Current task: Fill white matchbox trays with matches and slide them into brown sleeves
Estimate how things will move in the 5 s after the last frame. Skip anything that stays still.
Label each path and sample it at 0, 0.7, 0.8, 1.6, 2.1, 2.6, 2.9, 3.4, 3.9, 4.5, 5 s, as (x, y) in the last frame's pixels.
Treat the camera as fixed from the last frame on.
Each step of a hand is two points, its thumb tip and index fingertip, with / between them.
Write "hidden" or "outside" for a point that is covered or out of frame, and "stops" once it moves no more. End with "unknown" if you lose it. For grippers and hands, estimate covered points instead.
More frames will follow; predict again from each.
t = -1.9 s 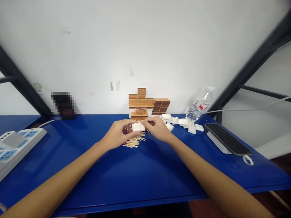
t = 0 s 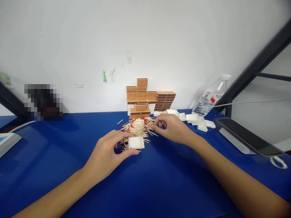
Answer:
white matchbox tray: (136, 143) (138, 145) (137, 147) (136, 145) (135, 146) (135, 144) (144, 160) (143, 160) (143, 158) (143, 156) (145, 161)
left hand: (138, 151)/(134, 137) (138, 154)/(136, 140) (138, 154)/(136, 140) (138, 153)/(136, 138) (139, 155)/(138, 140) (139, 153)/(137, 137) (146, 170)/(142, 153) (141, 166)/(141, 154) (141, 164)/(141, 151) (141, 165)/(140, 152) (145, 170)/(142, 156)
right hand: (152, 126)/(157, 128) (153, 128)/(156, 131) (151, 128)/(153, 130) (143, 144)/(141, 147) (140, 146)/(143, 147) (141, 145)/(143, 150) (155, 126)/(160, 129) (151, 125)/(152, 125) (153, 123)/(153, 124) (142, 145)/(149, 151) (155, 131)/(160, 132)

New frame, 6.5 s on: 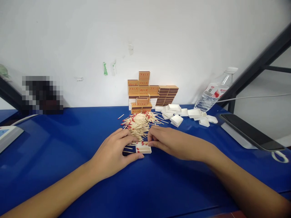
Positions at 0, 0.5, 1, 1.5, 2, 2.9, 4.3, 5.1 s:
left hand: (143, 156)/(139, 144) (138, 147)/(138, 144) (136, 149)/(138, 151) (138, 147)/(139, 150) (141, 155)/(142, 144) (138, 154)/(141, 148) (140, 156)/(142, 148) (140, 155)/(142, 145)
right hand: (147, 144)/(153, 146) (152, 148)/(158, 146) (153, 151)/(158, 154) (151, 148)/(155, 150) (150, 144)/(152, 146) (146, 157)/(148, 156) (146, 147)/(149, 148) (153, 125)/(158, 129)

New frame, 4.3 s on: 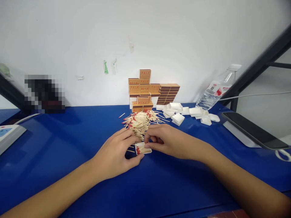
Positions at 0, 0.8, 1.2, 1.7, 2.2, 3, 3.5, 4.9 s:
red-tipped match: hidden hidden hidden (162, 127) (165, 133) (165, 133) (163, 138) hidden
right hand: (147, 145)/(150, 147) (154, 123)/(160, 127) (164, 121)/(165, 123) (164, 123)/(166, 126) (163, 125)/(158, 124) (167, 141)/(166, 133) (164, 141)/(168, 139) (147, 148)/(149, 149)

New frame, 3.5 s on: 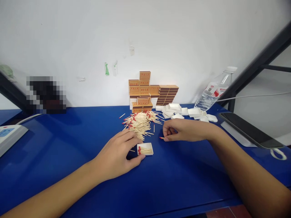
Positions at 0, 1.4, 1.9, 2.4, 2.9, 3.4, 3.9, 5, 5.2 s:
left hand: (143, 154)/(145, 145) (143, 154)/(144, 147) (142, 154)/(143, 147) (143, 155)/(145, 141) (144, 156)/(147, 144) (144, 156)/(146, 144) (143, 152)/(145, 137) (142, 152)/(145, 129) (141, 152)/(145, 130)
right hand: (164, 140)/(168, 139) (147, 147)/(149, 148) (146, 146)/(148, 146) (151, 125)/(153, 126) (152, 118)/(154, 118) (152, 119)/(155, 121) (156, 119)/(160, 122) (149, 145)/(149, 148) (148, 147)/(147, 149)

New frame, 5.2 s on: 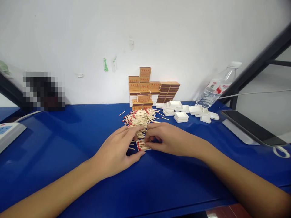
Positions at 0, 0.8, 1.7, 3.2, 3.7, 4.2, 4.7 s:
left hand: (142, 150)/(145, 128) (142, 151)/(146, 128) (142, 150)/(146, 129) (145, 153)/(148, 135) stops
right hand: (148, 145)/(147, 147) (145, 143)/(146, 146) (146, 147)/(148, 149) (157, 123)/(162, 125) (162, 124)/(165, 126) stops

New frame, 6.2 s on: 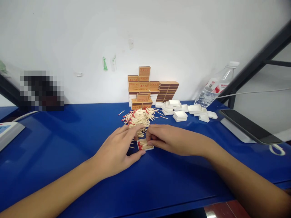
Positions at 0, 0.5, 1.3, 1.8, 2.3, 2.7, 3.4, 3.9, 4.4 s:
white matchbox tray: (145, 145) (145, 145) (148, 146) (146, 145) (137, 125) (128, 116) (129, 119) stops
left hand: (143, 150)/(145, 126) (143, 150)/(146, 126) (145, 152)/(149, 131) (143, 150)/(147, 128) (133, 130)/(130, 105) (126, 121)/(117, 99) (128, 123)/(120, 101) stops
right hand: (149, 142)/(151, 145) (150, 144)/(151, 147) (154, 127)/(160, 129) (149, 132)/(153, 136) (150, 118)/(152, 121) (129, 150)/(128, 143) (133, 144)/(135, 140) (143, 142)/(145, 143) (135, 142)/(137, 145)

